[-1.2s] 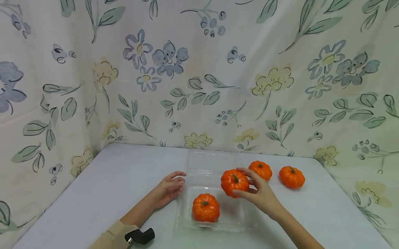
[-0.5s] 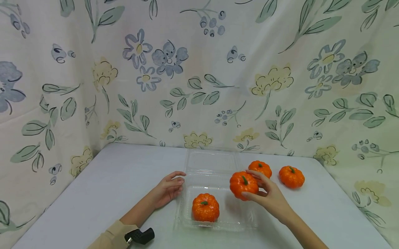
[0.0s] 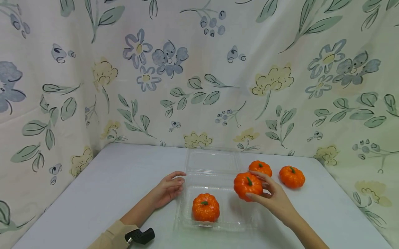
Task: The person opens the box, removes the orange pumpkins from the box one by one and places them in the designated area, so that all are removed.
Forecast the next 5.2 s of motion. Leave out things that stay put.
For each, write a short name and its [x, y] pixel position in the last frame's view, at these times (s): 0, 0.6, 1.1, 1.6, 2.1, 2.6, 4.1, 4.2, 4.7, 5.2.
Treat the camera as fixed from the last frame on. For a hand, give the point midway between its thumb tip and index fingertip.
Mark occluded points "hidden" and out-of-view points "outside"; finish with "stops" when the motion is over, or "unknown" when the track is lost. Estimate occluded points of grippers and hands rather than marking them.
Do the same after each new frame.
small orange pumpkin: [248, 187] [253, 186] [258, 184] [262, 184] [265, 184] [266, 187] [267, 192] stops
right hand: [249, 183] [254, 183] [259, 181] [263, 180] [266, 182] [267, 184] [268, 189] [268, 189] [268, 188] [271, 185]

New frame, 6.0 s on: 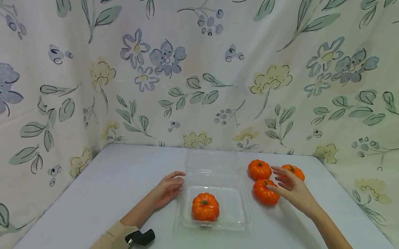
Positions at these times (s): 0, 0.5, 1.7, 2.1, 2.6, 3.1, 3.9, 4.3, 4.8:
right hand: [270, 177] [263, 179] [248, 186] [241, 186] [231, 185] [224, 188] [213, 196] [210, 202] [207, 207]

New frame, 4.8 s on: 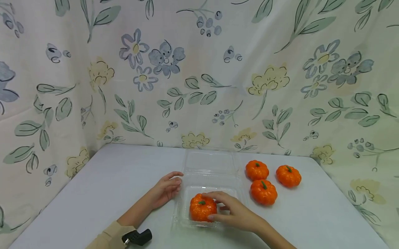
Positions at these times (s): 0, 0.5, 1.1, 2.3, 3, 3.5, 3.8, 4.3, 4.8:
small orange pumpkin: [203, 208] [204, 208] [208, 207] [211, 206] [213, 202] [220, 194] [222, 192] [226, 191] [232, 191]
right hand: [204, 207] [204, 210] [209, 210] [210, 202] [214, 198] [220, 192] [223, 189] [227, 187] [233, 188]

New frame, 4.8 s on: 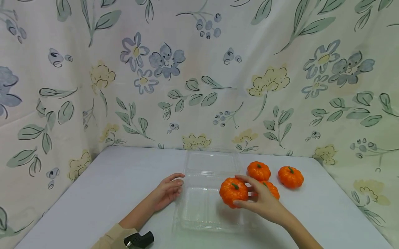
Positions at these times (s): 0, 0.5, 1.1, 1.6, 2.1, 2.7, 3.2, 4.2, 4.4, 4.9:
small orange pumpkin: [234, 192] [241, 193] [250, 194] [258, 195] [264, 196] [271, 195] [277, 191] [287, 189] [289, 189] [293, 189]
right hand: [235, 190] [242, 190] [252, 190] [260, 192] [266, 194] [274, 192] [280, 188] [291, 186] [293, 187] [297, 186]

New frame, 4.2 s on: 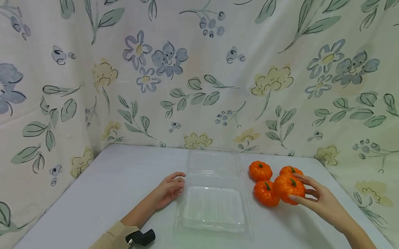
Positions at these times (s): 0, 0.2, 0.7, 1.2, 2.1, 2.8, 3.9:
small orange pumpkin: [289, 189] [291, 189] [295, 189] [297, 191] [301, 194] [302, 197] [303, 201]
right hand: [293, 186] [295, 187] [299, 186] [302, 187] [305, 189] [306, 192] [307, 197]

